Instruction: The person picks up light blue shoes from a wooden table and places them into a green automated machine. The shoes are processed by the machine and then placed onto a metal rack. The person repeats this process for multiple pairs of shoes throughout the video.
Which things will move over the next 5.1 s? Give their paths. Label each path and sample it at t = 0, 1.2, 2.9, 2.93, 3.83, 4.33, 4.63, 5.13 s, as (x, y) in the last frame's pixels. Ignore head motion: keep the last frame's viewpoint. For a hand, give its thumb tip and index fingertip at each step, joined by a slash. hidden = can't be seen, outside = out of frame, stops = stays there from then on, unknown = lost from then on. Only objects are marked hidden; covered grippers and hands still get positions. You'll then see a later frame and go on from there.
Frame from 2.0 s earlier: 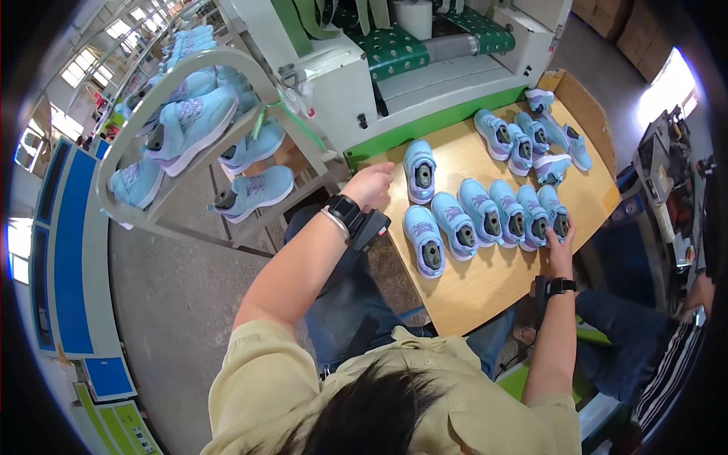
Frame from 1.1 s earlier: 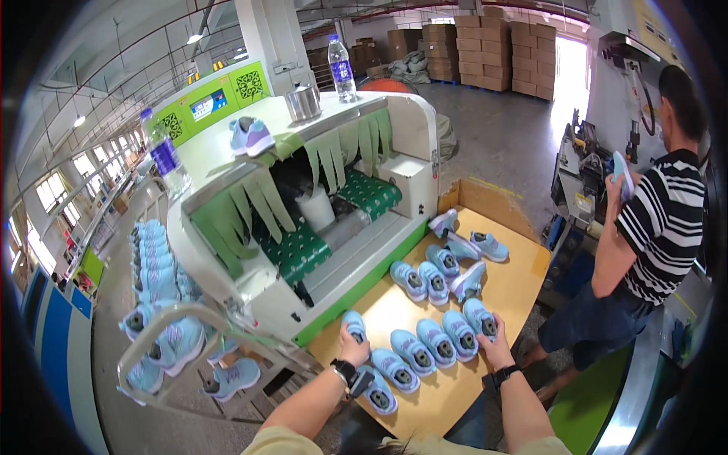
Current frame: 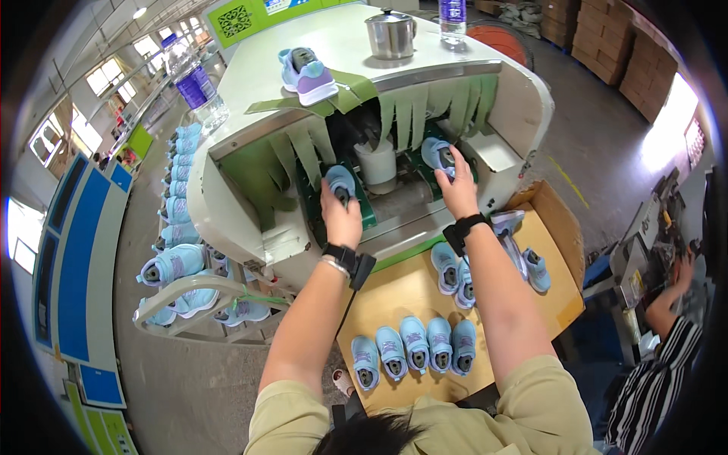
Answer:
light blue shoe: (339, 184) (328, 155) (328, 155) (328, 155) hidden hidden hidden hidden
light blue shoe: hidden (503, 347) (350, 198) stops
light blue shoe: (491, 304) (491, 304) (491, 304) (491, 304) (471, 354) (479, 351) stops
light blue shoe: hidden hidden hidden hidden (502, 315) (502, 315) (498, 306) (506, 339)
left hand: (353, 201)/(323, 180) (341, 370)/(335, 356) (345, 334)/(344, 319) (345, 343)/(344, 329) (358, 384)/(357, 371) (349, 385)/(347, 371) (355, 372)/(354, 358) (354, 371)/(353, 357)
right hand: (441, 172)/(456, 144) (502, 355)/(517, 337) (479, 235)/(481, 222) (486, 248)/(488, 238) (466, 363)/(490, 347) (484, 324)/(509, 309) (497, 295)/(512, 286) (504, 328)/(512, 309)

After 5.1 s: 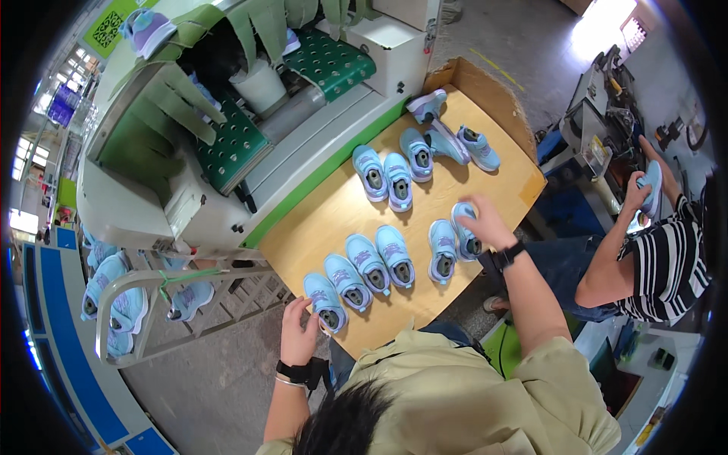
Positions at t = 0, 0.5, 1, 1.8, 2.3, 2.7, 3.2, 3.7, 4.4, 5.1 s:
light blue shoe: (466, 230) (466, 229) (466, 229) (466, 229) (466, 229) (466, 229) (466, 226) (317, 35) (297, 46) (297, 46)
light blue shoe: (448, 142) (460, 149) (365, 226) (298, 241) stops
light blue shoe: (479, 148) (479, 148) (479, 148) (479, 148) (477, 155) (476, 218) (274, 151) (217, 122) (213, 99) (213, 99)
light blue shoe: hidden hidden hidden (445, 137) (445, 137) (445, 137) (445, 137) (452, 153) (458, 168) (463, 241)
left hand: (316, 317)/(309, 302) (303, 320)/(296, 306) (334, 308)/(321, 296) (305, 275)/(296, 262) (292, 287)/(284, 273) (353, 280)/(333, 235) (280, 162)/(252, 140) (256, 143)/(214, 133) (306, 306)/(286, 280) (408, 299)/(396, 260)
right hand: (463, 220)/(465, 196) (471, 144)/(478, 137) (358, 197)/(353, 194) (511, 222)/(515, 217) (472, 178)/(491, 161) (487, 242)/(483, 208) (463, 244)/(476, 220) (335, 65)/(345, 30) (460, 190)/(468, 167) (452, 276)/(469, 253)

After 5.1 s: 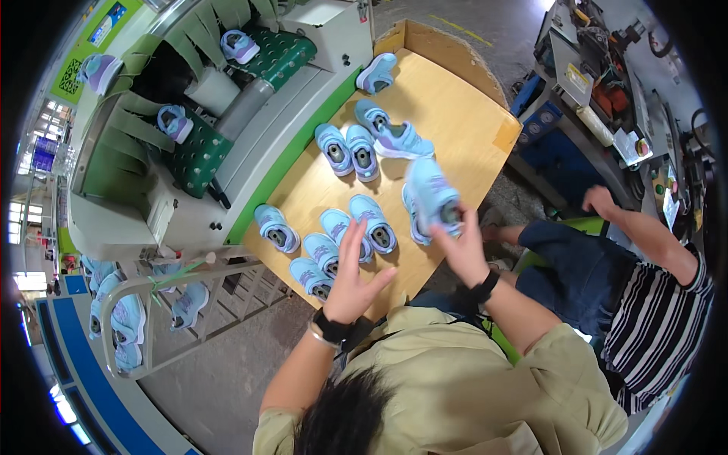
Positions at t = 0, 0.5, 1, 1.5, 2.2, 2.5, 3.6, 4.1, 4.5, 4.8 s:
light blue shoe: (414, 216) (405, 212) (247, 49) (233, 49) (233, 49) (233, 49) hidden hidden hidden hidden
light blue shoe: (433, 196) (182, 146) (166, 135) (166, 135) (166, 135) (166, 135) hidden hidden hidden hidden
light blue shoe: (404, 142) (404, 142) (404, 142) (407, 183) (403, 218) stops
light blue shoe: (373, 118) (373, 118) (373, 118) (373, 118) (380, 131) (444, 172) (435, 207) stops
light blue shoe: hidden hidden hidden hidden hidden hidden (362, 113) (398, 121) (384, 150) (384, 150)
left hand: (383, 264)/(362, 226) (204, 150)/(180, 158) (224, 183)/(190, 178) (293, 298)/(286, 283) (300, 336)/(290, 322) (307, 331)/(299, 319) (310, 330)/(301, 319) (312, 320)/(306, 307) (318, 319)/(311, 308) (311, 328)/(304, 319)
right hand: (431, 234)/(446, 208) (414, 226)/(420, 193) (275, 69)/(267, 37) (433, 186)/(420, 171) (387, 144)/(392, 118) (449, 189)/(456, 165) (376, 125)/(372, 103) (395, 138)/(402, 109) (384, 110)/(393, 93) (388, 70)/(396, 82)

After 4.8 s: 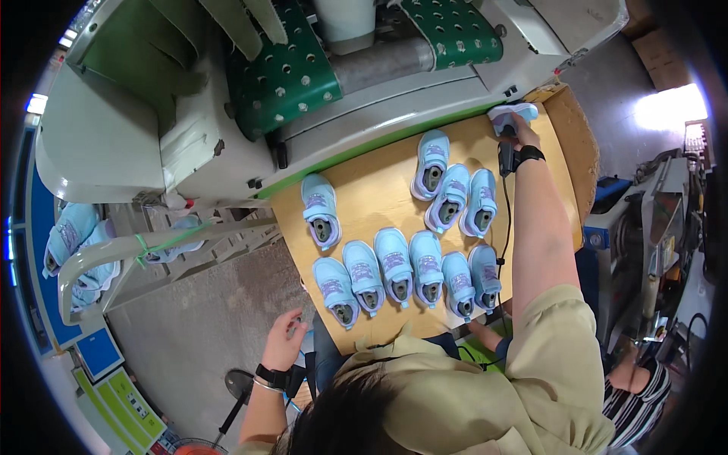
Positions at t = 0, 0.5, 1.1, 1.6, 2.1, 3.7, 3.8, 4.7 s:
light blue shoe: (485, 278) (485, 278) (482, 268) (554, 90) outside outside outside hidden
light blue shoe: (511, 117) (499, 248) (278, 56) (270, 50) (270, 50) (270, 50) (270, 50) hidden
light blue shoe: (479, 202) (479, 202) (479, 202) (479, 202) (479, 202) (474, 9) (455, 7) outside
light blue shoe: hidden hidden (546, 239) hidden hidden (298, 51) (301, 50) (278, 16)
left hand: (305, 324)/(300, 308) (428, 310)/(407, 249) (318, 62)/(256, 35) (327, 168)/(289, 126) (282, 290)/(281, 273) (330, 64)/(256, 47) (340, 64)/(263, 43) (326, 304)/(315, 276)
right hand: (520, 113)/(515, 126) (508, 255)/(516, 223) (479, 289)/(499, 267) (561, 135)/(593, 96) (483, 153)/(500, 119) (486, 46)/(522, 11) (469, 26)/outside (491, 227)/(507, 200)

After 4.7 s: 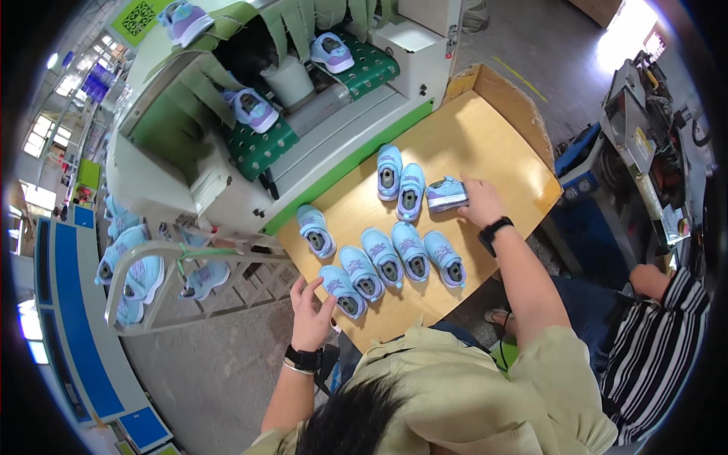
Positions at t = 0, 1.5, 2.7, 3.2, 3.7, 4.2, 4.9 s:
light blue shoe: (315, 231) (315, 231) (315, 231) (315, 231) (315, 231) (310, 226) (323, 56)
light blue shoe: (445, 258) (403, 64) (332, 43) (332, 43) (332, 43) hidden hidden
light blue shoe: (446, 195) (243, 114) stops
light blue shoe: hidden hidden (451, 188) (451, 188) (421, 183) (273, 265) (255, 117)
left hand: (333, 300)/(320, 280) (301, 153)/(247, 144) (368, 292)/(347, 266) (367, 293)/(347, 267) (379, 281)/(339, 247) (300, 282)/(257, 258) (271, 115)/(239, 120)
right hand: (462, 207)/(466, 179) (404, 84)/(426, 49) (447, 300)/(456, 265) (477, 201)/(489, 202) (419, 212)/(444, 185) (324, 237)/(320, 209) (358, 75)/(355, 39)

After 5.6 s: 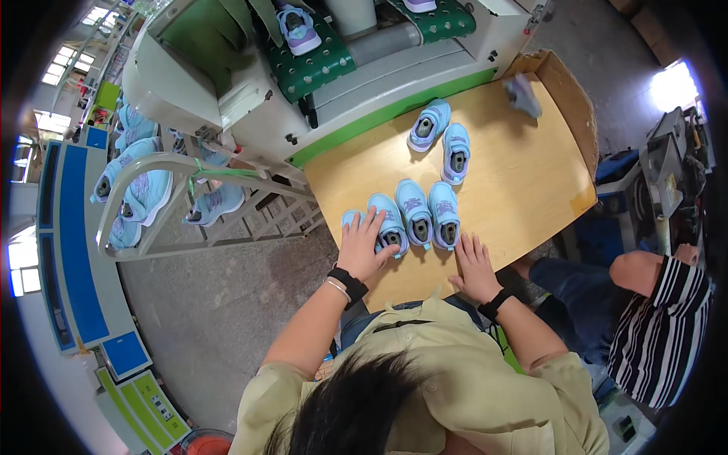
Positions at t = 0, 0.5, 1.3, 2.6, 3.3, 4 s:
light blue shoe: (522, 96) (522, 96) (513, 107) (472, 208) (463, 229) (463, 229)
left hand: (396, 250)/(381, 214) (396, 250)/(380, 214) (398, 259)/(382, 221) (401, 254)/(403, 216) (174, 271)/(145, 269) (126, 230)/(129, 204)
right hand: (452, 280)/(459, 241) (485, 219)/(492, 200) (525, 133)/(537, 125) (446, 231)/(463, 208) (339, 218)/(329, 191) (111, 164)/(97, 144)

